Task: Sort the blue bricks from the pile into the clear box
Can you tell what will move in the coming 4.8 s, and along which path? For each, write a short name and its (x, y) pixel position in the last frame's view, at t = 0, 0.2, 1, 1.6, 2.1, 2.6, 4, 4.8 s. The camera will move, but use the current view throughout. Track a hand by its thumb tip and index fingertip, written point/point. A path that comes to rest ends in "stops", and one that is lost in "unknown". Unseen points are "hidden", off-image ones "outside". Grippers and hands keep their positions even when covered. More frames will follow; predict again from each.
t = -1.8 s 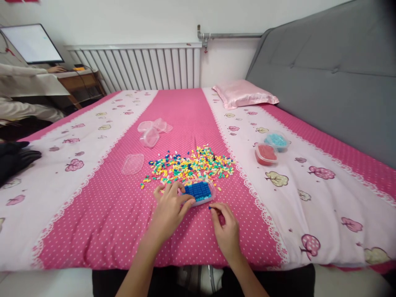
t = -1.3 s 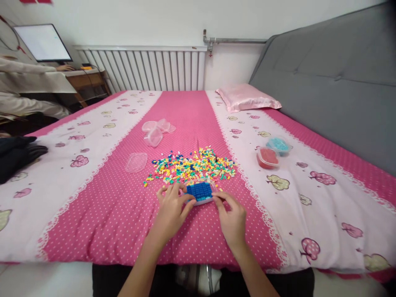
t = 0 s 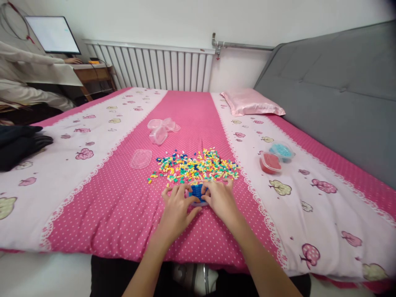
left hand: (198, 206)/(199, 203) (197, 206)/(199, 203) (196, 205)/(200, 202) (197, 204)/(199, 197) (180, 169)/(184, 171) (193, 177)/(193, 176) (191, 198)/(195, 192) (191, 198)/(196, 192)
right hand: (204, 195)/(202, 195) (207, 194)/(203, 194) (209, 192)/(202, 202) (211, 190)/(202, 197) (235, 191)/(230, 187) (230, 187)/(225, 182) (200, 182)/(197, 186) (205, 181)/(198, 185)

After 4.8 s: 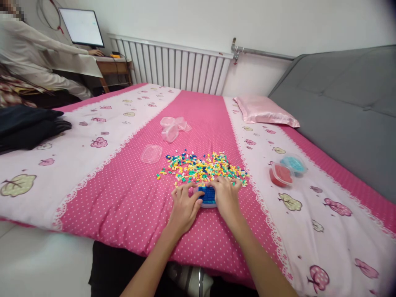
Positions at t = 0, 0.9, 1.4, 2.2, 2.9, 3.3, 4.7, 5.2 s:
small dark blue brick: hidden hidden hidden (206, 161) (204, 162) (204, 165) (203, 178) (203, 180)
left hand: (199, 199)/(204, 193) (191, 177)/(195, 175) (203, 168)/(204, 170) (203, 165)/(205, 165) (204, 165)/(205, 167) (203, 165)/(203, 165) (204, 181)/(204, 181) (202, 182)/(203, 181)
right hand: (215, 183)/(207, 187) (241, 189)/(237, 185) (243, 192)/(239, 187) (243, 192)/(238, 187) (242, 193)/(236, 188) (241, 192)/(236, 188) (216, 182)/(211, 184) (216, 182)/(213, 184)

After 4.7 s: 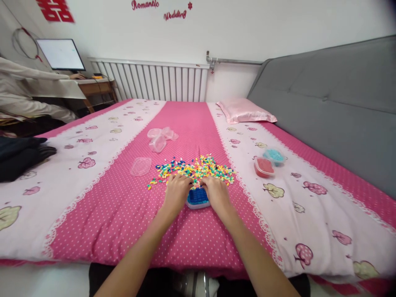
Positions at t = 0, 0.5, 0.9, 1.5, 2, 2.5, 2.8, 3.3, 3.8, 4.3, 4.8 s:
small dark blue brick: (192, 182) (192, 184) (192, 184) (194, 184) (201, 180) (207, 181) (205, 186) hidden hidden hidden hidden
left hand: (193, 185)/(193, 185) (191, 186)/(193, 186) (192, 186)/(193, 187) (194, 185)/(197, 185) (203, 177)/(202, 178) (194, 179)/(196, 175) (194, 184)/(193, 184) (192, 188)/(194, 189) stops

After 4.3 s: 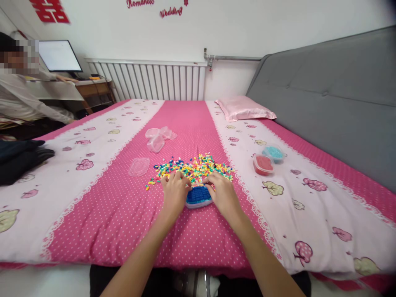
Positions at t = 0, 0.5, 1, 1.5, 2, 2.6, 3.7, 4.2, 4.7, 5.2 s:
small dark blue brick: hidden hidden hidden hidden hidden hidden hidden (194, 182) (201, 182) (206, 186)
left hand: (190, 187)/(191, 187) (189, 185)/(191, 188) (190, 184)/(191, 186) (187, 189)/(193, 190) (186, 187)/(191, 187) (175, 185)/(186, 183) (188, 172)/(189, 173) (191, 182)/(192, 181) (198, 184)/(199, 183) (203, 190)/(203, 186)
right hand: (207, 185)/(202, 185) (207, 187)/(201, 186) (209, 186)/(203, 187) (209, 184)/(203, 184) (204, 184)/(201, 187) (204, 184)/(201, 189) (235, 189)/(231, 184) (222, 183)/(217, 178) (206, 183)/(202, 183) (209, 184)/(204, 185)

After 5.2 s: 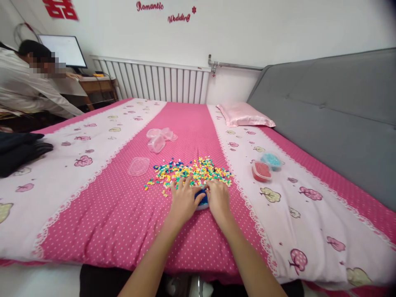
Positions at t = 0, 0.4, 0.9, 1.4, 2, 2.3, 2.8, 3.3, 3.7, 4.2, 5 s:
left hand: (203, 193)/(203, 189) (203, 193)/(203, 190) (202, 194)/(203, 189) (186, 177)/(187, 177) (183, 174)/(185, 176) (182, 173)/(185, 176) (185, 173)/(185, 173) (189, 189)/(190, 189) (195, 194)/(197, 193) (183, 190)/(187, 184) (184, 190)/(189, 192)
right hand: (209, 187)/(204, 188) (210, 187)/(205, 189) (209, 187)/(204, 189) (219, 186)/(214, 183) (222, 194)/(217, 190) (222, 195)/(217, 191) (221, 197)/(217, 192) (216, 196)/(214, 189) (197, 195)/(192, 194) (200, 189)/(195, 189) (195, 192)/(191, 190)

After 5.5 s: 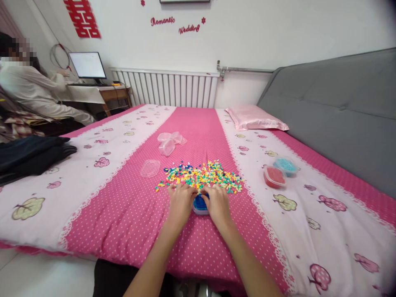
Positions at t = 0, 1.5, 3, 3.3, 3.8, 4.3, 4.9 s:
small dark blue brick: (197, 194) (204, 191) hidden hidden hidden hidden hidden
left hand: (195, 194)/(198, 195) (201, 190)/(201, 191) (198, 193)/(201, 194) (198, 193)/(201, 194) (173, 181)/(175, 174) (173, 173)/(170, 169) unknown
right hand: (204, 194)/(200, 193) (208, 193)/(204, 193) (206, 193)/(203, 195) (207, 193)/(202, 193) (226, 194)/(226, 184) (235, 205)/(234, 196) (235, 205)/(233, 198)

